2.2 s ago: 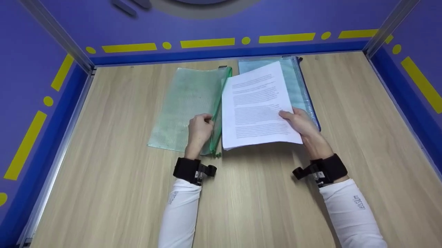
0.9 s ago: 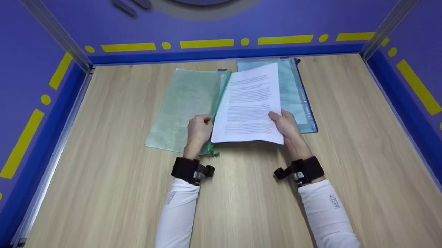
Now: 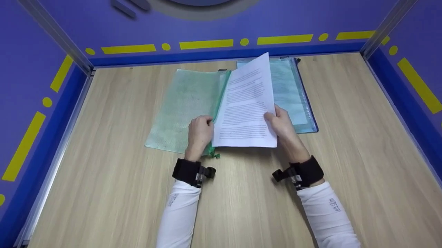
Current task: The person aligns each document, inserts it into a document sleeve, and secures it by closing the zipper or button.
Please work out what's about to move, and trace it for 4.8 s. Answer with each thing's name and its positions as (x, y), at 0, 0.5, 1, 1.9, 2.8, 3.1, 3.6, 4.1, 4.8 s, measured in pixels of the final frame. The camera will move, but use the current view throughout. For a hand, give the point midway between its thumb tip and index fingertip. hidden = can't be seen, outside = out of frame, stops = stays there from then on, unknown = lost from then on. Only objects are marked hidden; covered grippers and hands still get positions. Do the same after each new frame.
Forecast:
stack of printed white paper: (244, 105) (234, 108) (231, 112) (214, 110) (199, 110) (194, 110) (189, 111) stops
right hand: (267, 110) (255, 114) (263, 117) (246, 116) (228, 116) (225, 117) (220, 120) (239, 114) (251, 114)

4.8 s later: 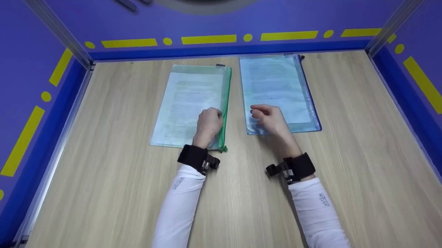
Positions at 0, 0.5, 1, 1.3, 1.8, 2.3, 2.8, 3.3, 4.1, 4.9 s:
green mesh zipper document sleeve: (193, 106) (193, 106) (193, 106) (193, 106) (195, 103) (199, 101) (201, 101) (202, 102) (205, 100) (219, 99)
stack of printed white paper: (191, 108) (191, 108) (191, 108) (191, 108) (192, 105) (196, 103) (198, 103) (200, 104) (202, 103) (217, 101)
left hand: (224, 121) (225, 126) (222, 144) (222, 145) (220, 133) (221, 119) (222, 119) (221, 120) (220, 120) (208, 114)
right hand: (254, 111) (254, 111) (254, 111) (254, 111) (253, 111) (245, 112) (228, 124) (228, 124) (242, 113) (258, 108)

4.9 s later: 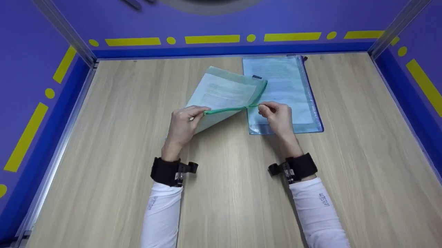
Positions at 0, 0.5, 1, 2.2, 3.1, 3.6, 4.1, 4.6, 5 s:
green mesh zipper document sleeve: (222, 99) (225, 98) (226, 98) (223, 99) (225, 96) (230, 98) (232, 100) (235, 102) (237, 97)
stack of printed white paper: (220, 100) (222, 100) (222, 99) (219, 99) (222, 98) (227, 98) (230, 101) (232, 104) (234, 99)
left hand: (211, 113) (201, 110) (192, 108) (176, 106) (188, 105) (214, 118) (240, 137) (241, 137) (208, 114)
right hand: (260, 108) (266, 108) (271, 106) (296, 104) (273, 103) (262, 106) (254, 110) (258, 113) (261, 110)

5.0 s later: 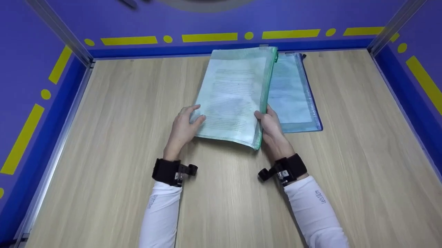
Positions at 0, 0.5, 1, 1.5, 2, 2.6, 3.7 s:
green mesh zipper document sleeve: (235, 96) (227, 94) (222, 93) (213, 98) (206, 105) (203, 109) hidden
stack of printed white paper: (232, 98) (224, 96) (220, 95) (211, 101) (204, 107) (200, 111) hidden
left hand: (206, 113) (200, 112) (195, 113) (187, 118) (179, 122) (174, 121) unknown
right hand: (259, 109) (257, 105) (249, 110) (241, 114) (238, 117) (239, 120) unknown

